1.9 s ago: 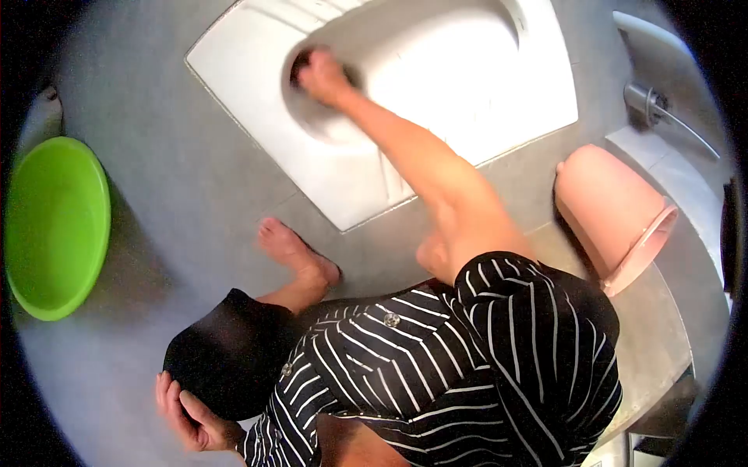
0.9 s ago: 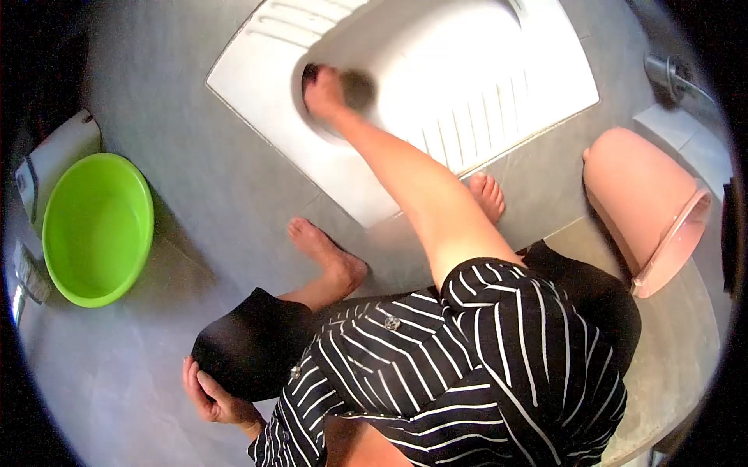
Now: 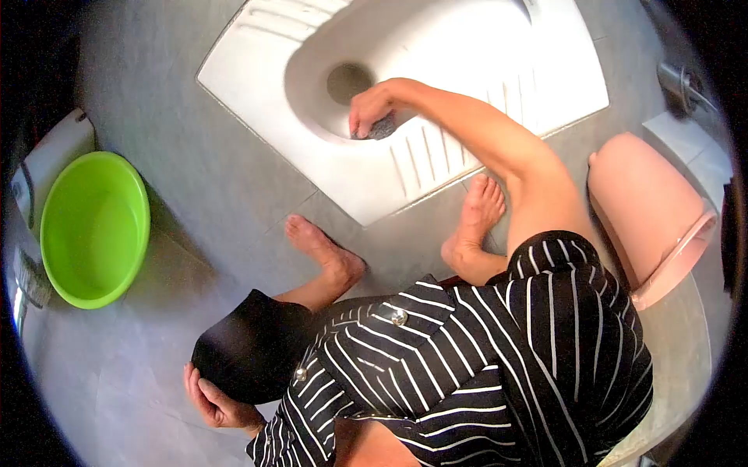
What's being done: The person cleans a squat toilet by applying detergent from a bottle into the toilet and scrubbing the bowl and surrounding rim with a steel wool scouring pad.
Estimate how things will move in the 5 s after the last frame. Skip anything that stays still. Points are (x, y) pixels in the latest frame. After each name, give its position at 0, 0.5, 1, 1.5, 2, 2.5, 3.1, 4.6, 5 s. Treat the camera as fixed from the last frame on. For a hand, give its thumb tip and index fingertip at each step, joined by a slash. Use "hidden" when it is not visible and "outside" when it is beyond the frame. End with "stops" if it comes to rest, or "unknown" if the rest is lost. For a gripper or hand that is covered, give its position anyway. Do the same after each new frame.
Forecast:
steel wool scouring pad: (380, 127) (367, 139) (319, 125) (326, 108) (333, 93) (311, 118) (313, 129) (450, 94) (413, 115)
left hand: (199, 383)/(195, 370) (198, 390)/(191, 376) (189, 398)/(184, 386) (193, 396)/(184, 381) (193, 397)/(185, 383) (199, 407)/(189, 393) (197, 402)/(189, 387) (193, 402)/(181, 386) (176, 396)/(170, 385)
right hand: (362, 139)/(356, 138) (352, 139)/(362, 139) (329, 135)/(335, 131) (358, 155)/(360, 152) (333, 105)/(333, 103) (302, 120)/(298, 101) (328, 135)/(307, 125) (436, 86)/(447, 84) (389, 117)/(400, 110)

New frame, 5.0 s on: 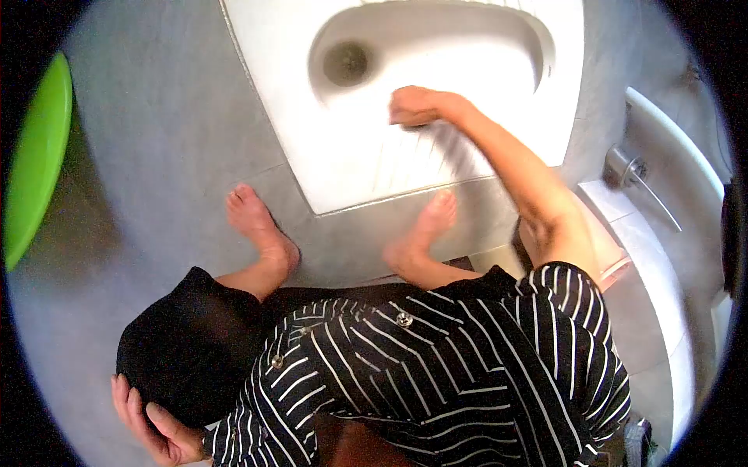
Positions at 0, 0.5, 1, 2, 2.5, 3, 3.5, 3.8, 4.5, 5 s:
steel wool scouring pad: (413, 125) (363, 131) (531, 60) (535, 79) (485, 107) (362, 91) (491, 22) (380, 17) (584, 59) (582, 27)
left hand: (144, 405)/(129, 386) (146, 412)/(129, 391) (137, 406)/(119, 381) (178, 418)/(160, 408) (182, 421)/(162, 402) (171, 417)/(152, 400) (162, 415)/(142, 392) (145, 422)/(121, 398) (146, 419)/(128, 400) (149, 427)/(130, 407)
right hand: (392, 119)/(401, 116) (362, 123)/(364, 124) (526, 79)/(528, 77) (533, 97)/(537, 87) (479, 106)/(482, 98) (366, 92)/(360, 82) (485, 21)/(497, 21) (384, 33)/(381, 25) (579, 60)/(585, 60) (582, 29)/(574, 23)

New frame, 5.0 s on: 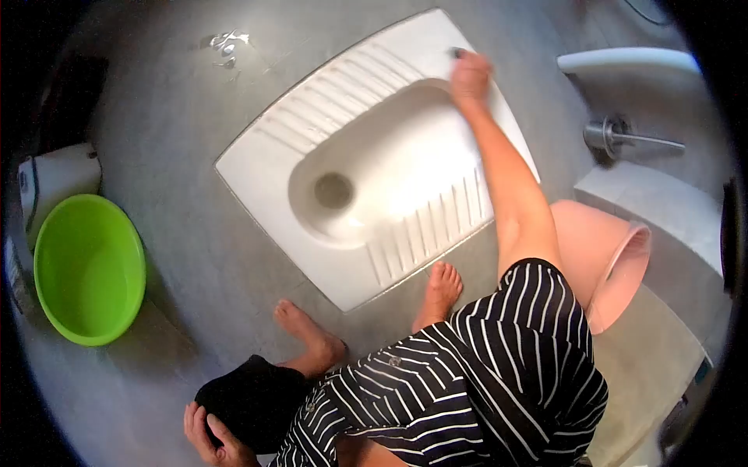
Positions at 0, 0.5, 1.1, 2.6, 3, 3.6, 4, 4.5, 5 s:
steel wool scouring pad: (458, 55) (481, 82) (467, 71) (400, 17) (444, 14) (440, 12) (432, 24) (444, 27) (425, 29)
left hand: (206, 418)/(198, 408) (198, 409)/(190, 400) (207, 416)/(200, 408) (327, 383)/(319, 358) (322, 377)/(315, 351) (322, 381)/(317, 355) (326, 381)/(319, 354) (333, 385)/(325, 358) (331, 385)/(322, 358)
right hand: (459, 57)/(452, 56) (486, 87)/(484, 85) (477, 77)/(473, 68) (405, 20)/(407, 15) (437, 23)/(436, 19) (443, 20)/(444, 16) (438, 28)/(440, 25) (446, 34)/(446, 28) (432, 36)/(432, 30)

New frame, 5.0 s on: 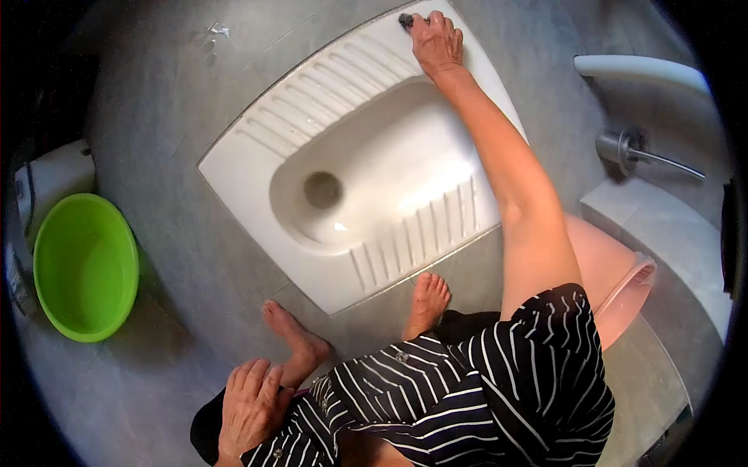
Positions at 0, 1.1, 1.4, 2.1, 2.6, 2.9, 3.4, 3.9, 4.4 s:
steel wool scouring pad: (408, 22) (322, 64) (334, 57) (265, 127) (239, 137) (248, 144) (234, 145) (220, 151) (221, 181)
left hand: (286, 395)/(278, 370) (282, 397)/(270, 372) (277, 401)/(263, 372) (250, 401)/(234, 375) (252, 407)/(237, 384) (253, 410)/(237, 387) stops
right hand: (415, 29)/(416, 23) (337, 67)/(330, 59) (348, 61)/(341, 51) (283, 125)/(275, 119) (255, 141)/(253, 139) (265, 148)/(257, 143) (249, 151)/(244, 144) (232, 153)/(227, 146) (230, 178)/(225, 170)

